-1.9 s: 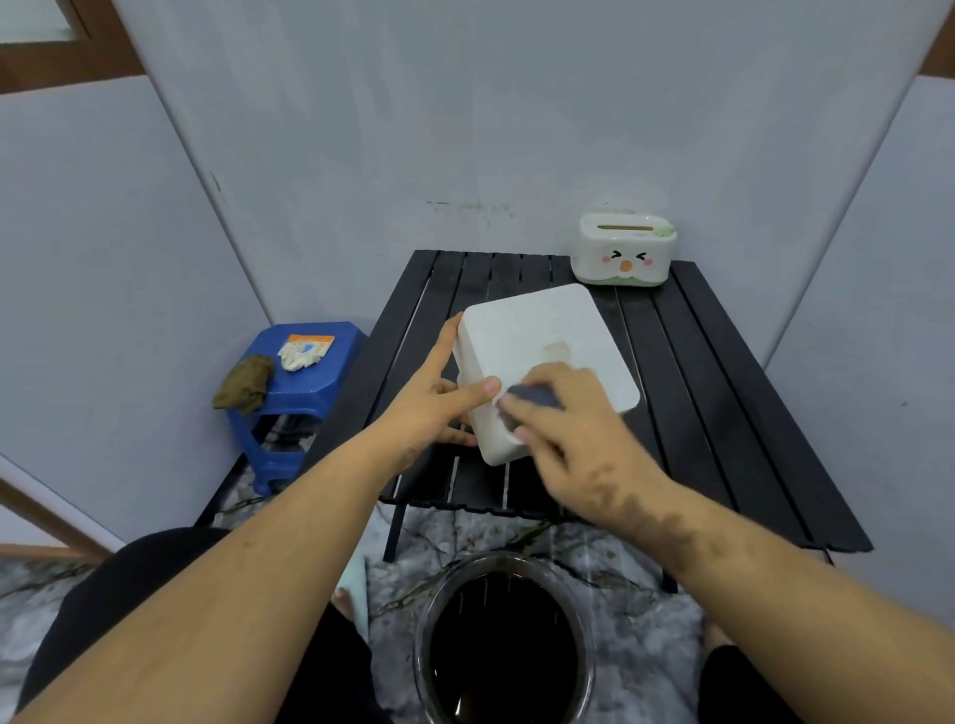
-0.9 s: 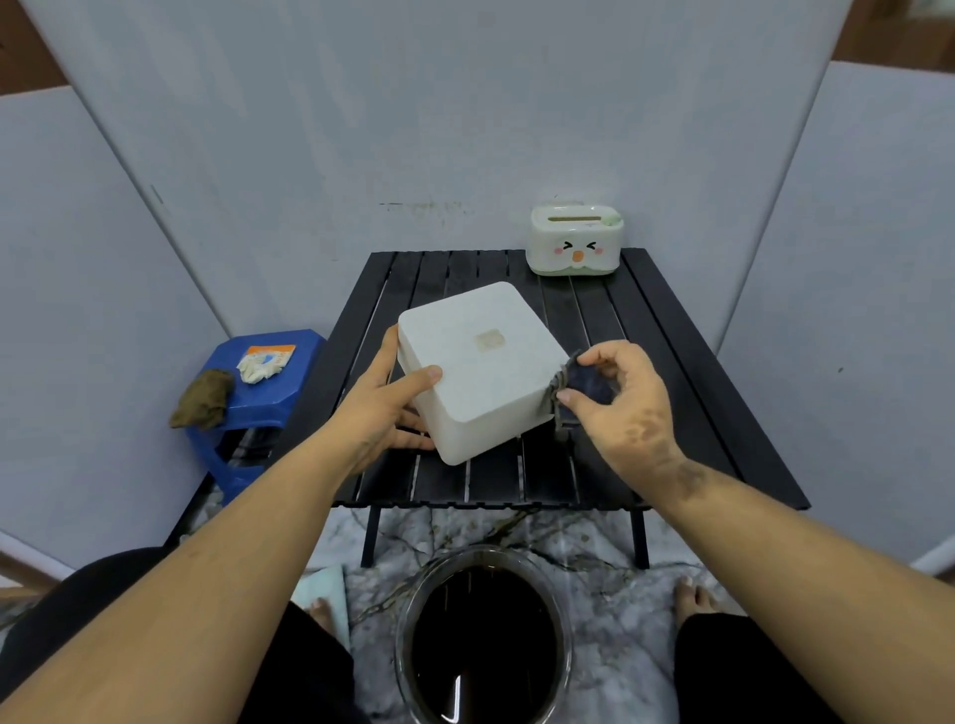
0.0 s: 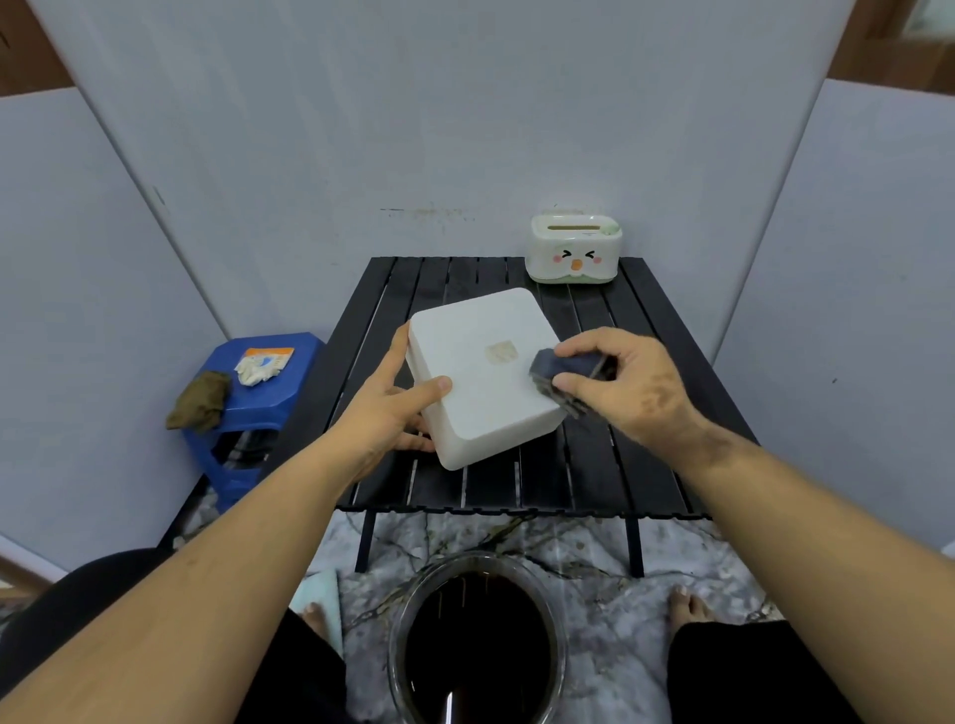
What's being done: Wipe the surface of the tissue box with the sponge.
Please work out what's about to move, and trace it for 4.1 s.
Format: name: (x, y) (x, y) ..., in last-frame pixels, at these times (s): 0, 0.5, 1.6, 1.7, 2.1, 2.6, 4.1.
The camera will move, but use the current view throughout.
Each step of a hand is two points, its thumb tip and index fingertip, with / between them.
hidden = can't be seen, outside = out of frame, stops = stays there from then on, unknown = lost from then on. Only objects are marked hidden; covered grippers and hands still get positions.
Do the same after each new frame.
white tissue box with wooden lid: (485, 376) (493, 375) (509, 380) (506, 379) (509, 382) (511, 386) (511, 378)
dark gray sponge cloth: (567, 375) (548, 371) (541, 313) (492, 336) (592, 325) (609, 360) (544, 324)
left hand: (447, 382)/(419, 318) (457, 393)/(424, 315) (479, 395)/(441, 301) (481, 396)/(442, 303) (462, 408)/(438, 304) (457, 397)/(444, 319) (460, 435)/(455, 347)
right hand: (560, 378)/(562, 352) (541, 369)/(540, 351) (540, 301)/(533, 285) (484, 338)/(474, 319) (586, 306)/(580, 288) (606, 328)/(590, 317) (534, 333)/(523, 306)

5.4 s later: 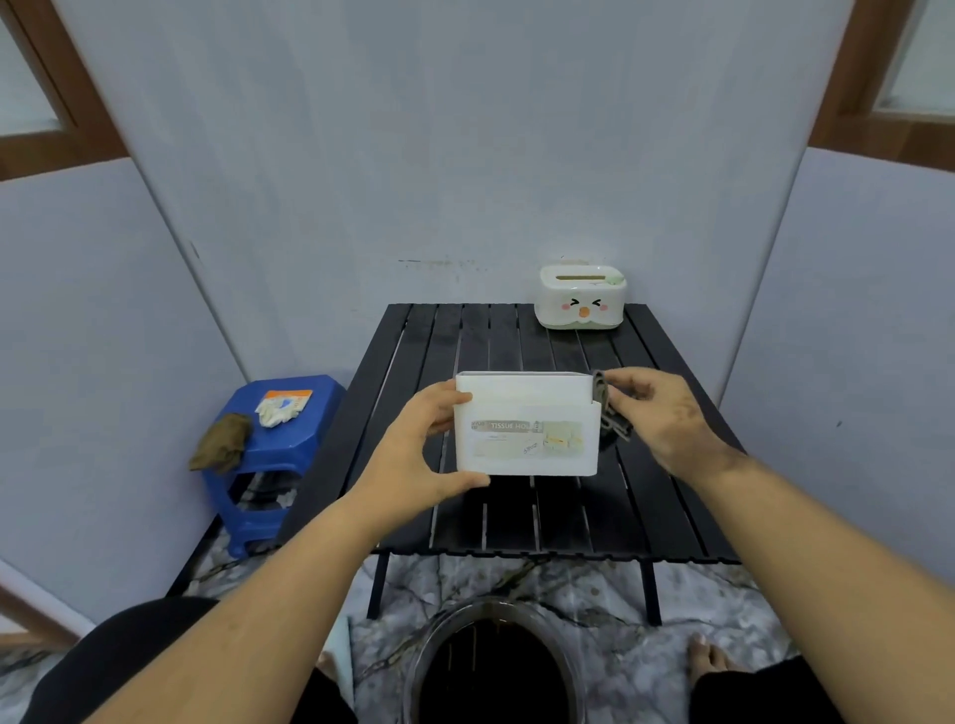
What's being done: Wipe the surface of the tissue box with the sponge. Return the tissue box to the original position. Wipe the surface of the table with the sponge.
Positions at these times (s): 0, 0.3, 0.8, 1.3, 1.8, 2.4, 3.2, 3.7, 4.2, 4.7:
white tissue box with wooden lid: (527, 424) (510, 445) (510, 442) (448, 318) (434, 298) (432, 295) (429, 303) stops
dark gray sponge cloth: (610, 406) (596, 429) (590, 439) (503, 308) (477, 286) (491, 300) (592, 446) (466, 524) (544, 440) (519, 417)
left hand: (488, 477)/(469, 394) (482, 464)/(453, 408) (484, 487)/(454, 410) (432, 350)/(408, 302) (421, 318)/(400, 282) (421, 306)/(401, 292) (413, 490)/(402, 451) (415, 492)/(405, 452) (392, 490)/(389, 447) (389, 490)/(390, 445)
right hand: (603, 392)/(593, 378) (559, 464)/(564, 423) (543, 501)/(573, 402) (467, 352)/(487, 297) (451, 311)/(462, 281) (501, 283)/(495, 287) (594, 458)/(595, 427) (463, 550)/(461, 506) (548, 449)/(542, 433) (529, 423)/(515, 421)

